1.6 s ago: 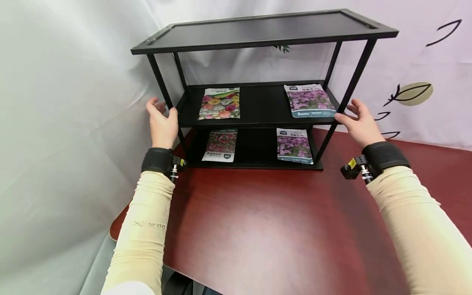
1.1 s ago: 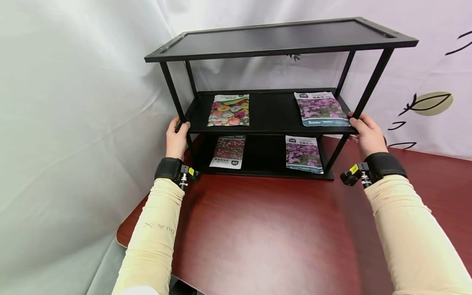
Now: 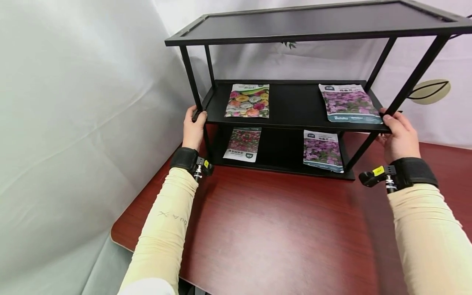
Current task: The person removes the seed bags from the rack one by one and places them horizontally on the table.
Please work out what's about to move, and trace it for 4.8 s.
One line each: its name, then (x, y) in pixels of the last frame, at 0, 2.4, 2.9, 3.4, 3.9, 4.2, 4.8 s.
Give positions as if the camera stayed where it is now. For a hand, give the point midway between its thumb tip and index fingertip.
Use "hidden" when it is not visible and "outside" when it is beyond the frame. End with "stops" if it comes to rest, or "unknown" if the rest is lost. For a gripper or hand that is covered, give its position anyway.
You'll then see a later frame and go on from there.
right hand: (389, 111) (391, 112) (391, 111) (392, 112) (392, 112) (392, 111) (401, 109)

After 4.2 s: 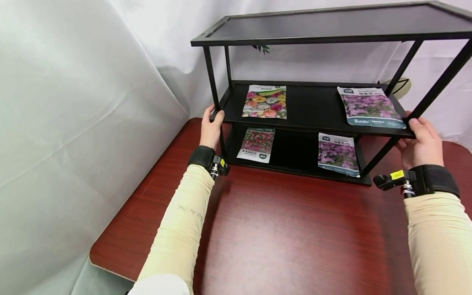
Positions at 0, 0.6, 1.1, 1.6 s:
left hand: (220, 106) (217, 104) (187, 87) (227, 65)
right hand: (416, 115) (426, 114) (454, 92) (316, 62)

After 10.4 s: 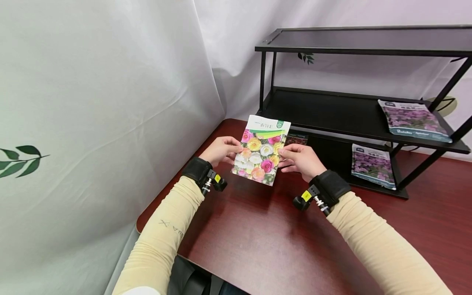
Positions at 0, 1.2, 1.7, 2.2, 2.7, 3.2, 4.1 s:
multicolored flower seed bag: (261, 150) (251, 167) (246, 176) (244, 182) (242, 183) stops
left hand: (244, 148) (235, 165) (230, 174) (229, 178) (228, 179) (225, 181) unknown
right hand: (281, 152) (270, 169) (264, 178) (262, 185) (261, 188) (259, 188) unknown

